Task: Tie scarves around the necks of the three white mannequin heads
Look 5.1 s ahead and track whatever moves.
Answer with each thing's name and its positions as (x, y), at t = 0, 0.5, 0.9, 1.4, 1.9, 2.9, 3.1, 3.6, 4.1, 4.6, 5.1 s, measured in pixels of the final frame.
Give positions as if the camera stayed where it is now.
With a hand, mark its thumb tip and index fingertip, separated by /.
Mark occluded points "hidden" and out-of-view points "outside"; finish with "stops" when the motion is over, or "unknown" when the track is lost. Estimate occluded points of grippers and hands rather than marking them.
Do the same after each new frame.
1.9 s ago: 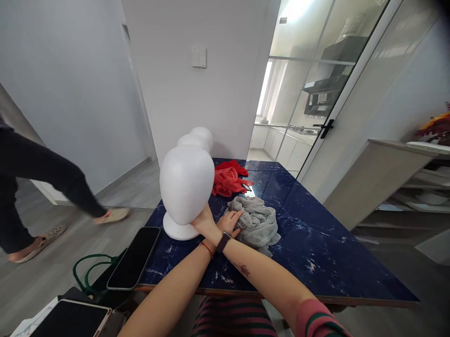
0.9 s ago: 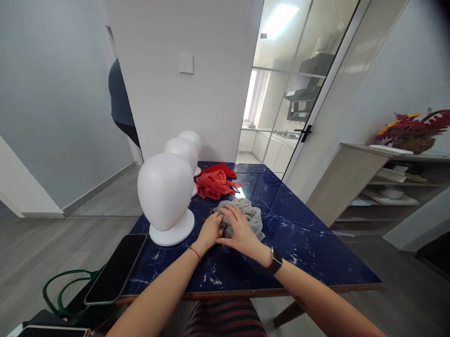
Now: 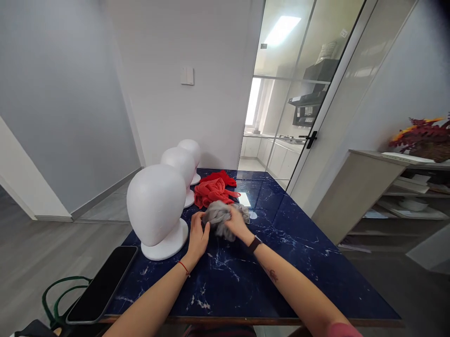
gray scarf: (222, 218) (218, 222) (218, 222) (217, 223) (213, 224) stops
left hand: (208, 223)/(208, 216) (219, 236)/(215, 215) (203, 233)/(209, 213) (213, 234)/(215, 214) (219, 241)/(221, 249) (222, 245)/(223, 254) (222, 244)/(222, 253) (218, 238)/(220, 246) (218, 247)/(221, 250) (157, 250)/(135, 236) (172, 235)/(158, 222)
right hand: (224, 219)/(221, 206) (225, 235)/(223, 215) (234, 223)/(234, 209) (232, 226)/(227, 217) (250, 212)/(249, 214) (247, 214)/(246, 215) (246, 214)/(247, 215) (247, 214)/(246, 215) (231, 220)/(233, 215) (204, 246)/(205, 219) (222, 236)/(213, 225)

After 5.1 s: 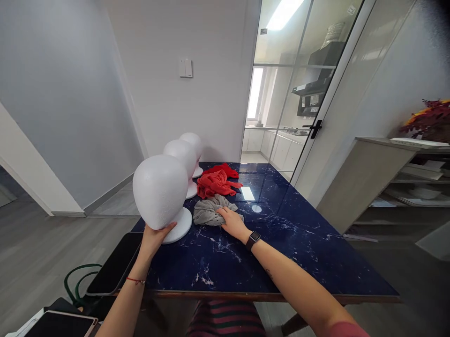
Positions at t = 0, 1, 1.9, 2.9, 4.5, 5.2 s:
white mannequin head: (161, 195) (224, 184) (228, 184) stops
gray scarf: (212, 211) (279, 200) (274, 202) (281, 219) (230, 128) (264, 158)
left hand: (175, 221)/(162, 210) (234, 212)/(215, 196) (235, 215)/(219, 196) (227, 247)/(228, 231) (119, 124)/(124, 124) (190, 169)/(194, 168)
right hand: (224, 223)/(215, 213) (271, 197)/(275, 194) (264, 199)/(270, 195) (298, 205)/(293, 204) unknown

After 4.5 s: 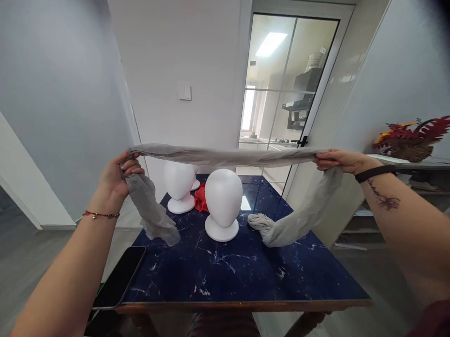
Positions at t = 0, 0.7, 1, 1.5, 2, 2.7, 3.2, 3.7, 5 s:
gray scarf: (225, 156) (255, 178) (258, 209) (240, 232) (235, 230) (256, 205) (260, 220) (242, 247) (216, 233)
left hand: (134, 153)/(139, 155) (190, 186)/(193, 185) (201, 212)/(204, 209) (205, 222)/(212, 226) (199, 221)/(203, 218) (193, 202)/(198, 205) (207, 225)/(211, 227) (211, 236)/(212, 232) unknown

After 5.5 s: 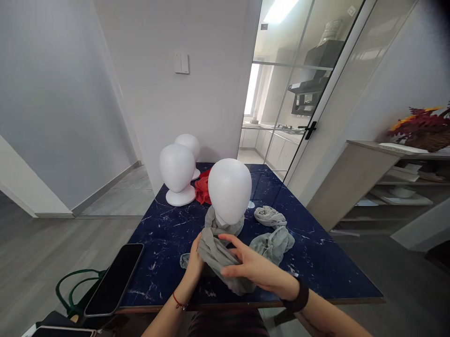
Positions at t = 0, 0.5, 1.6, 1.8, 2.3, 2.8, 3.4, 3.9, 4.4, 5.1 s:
gray scarf: (222, 243) (237, 235) (231, 229) (231, 230) (228, 228) (237, 235) (235, 233) (237, 238) (238, 235) (219, 226)
left hand: (215, 242)/(217, 235) (208, 229)/(207, 225) (216, 219)/(216, 219) (222, 223)/(219, 221) (216, 228)/(205, 225) (227, 244)/(224, 227) (230, 248)/(239, 236) (227, 239)/(234, 235) (228, 237)/(233, 239) (225, 231)/(227, 230)
right hand: (223, 274)/(218, 237) (328, 251)/(296, 240) (236, 160)/(239, 160) (248, 168)/(252, 170) (270, 200)/(269, 200) (239, 243)/(240, 240) (234, 246)/(234, 240) (304, 271)/(301, 270) unknown

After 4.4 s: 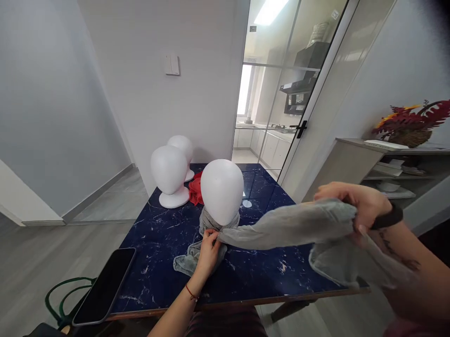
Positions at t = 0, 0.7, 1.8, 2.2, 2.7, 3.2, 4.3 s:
gray scarf: (231, 235) (211, 226) (222, 230) (223, 244) (222, 245) (222, 241) (226, 245)
left hand: (221, 238)/(226, 239) (217, 231)/(220, 230) (216, 229)/(218, 231) (216, 229)/(215, 225) (210, 240)/(195, 233) (200, 243)/(204, 240) (229, 255)/(242, 251)

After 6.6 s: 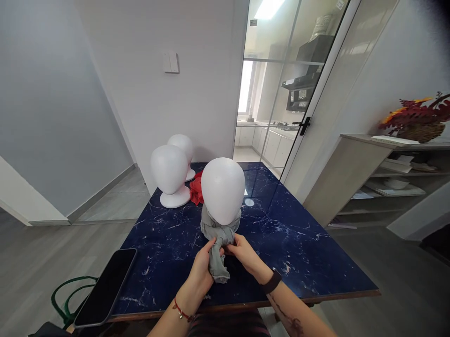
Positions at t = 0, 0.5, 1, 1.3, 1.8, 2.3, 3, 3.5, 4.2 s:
left hand: (217, 238)/(218, 244) (223, 245)/(217, 227) (215, 237)/(219, 240) (220, 231)/(222, 238) (220, 234)/(221, 234) (229, 245)/(226, 232) (230, 248)/(227, 239) (219, 248)/(215, 250) (230, 246)/(231, 240)
right hand: (225, 248)/(221, 244) (225, 227)/(225, 223) unknown

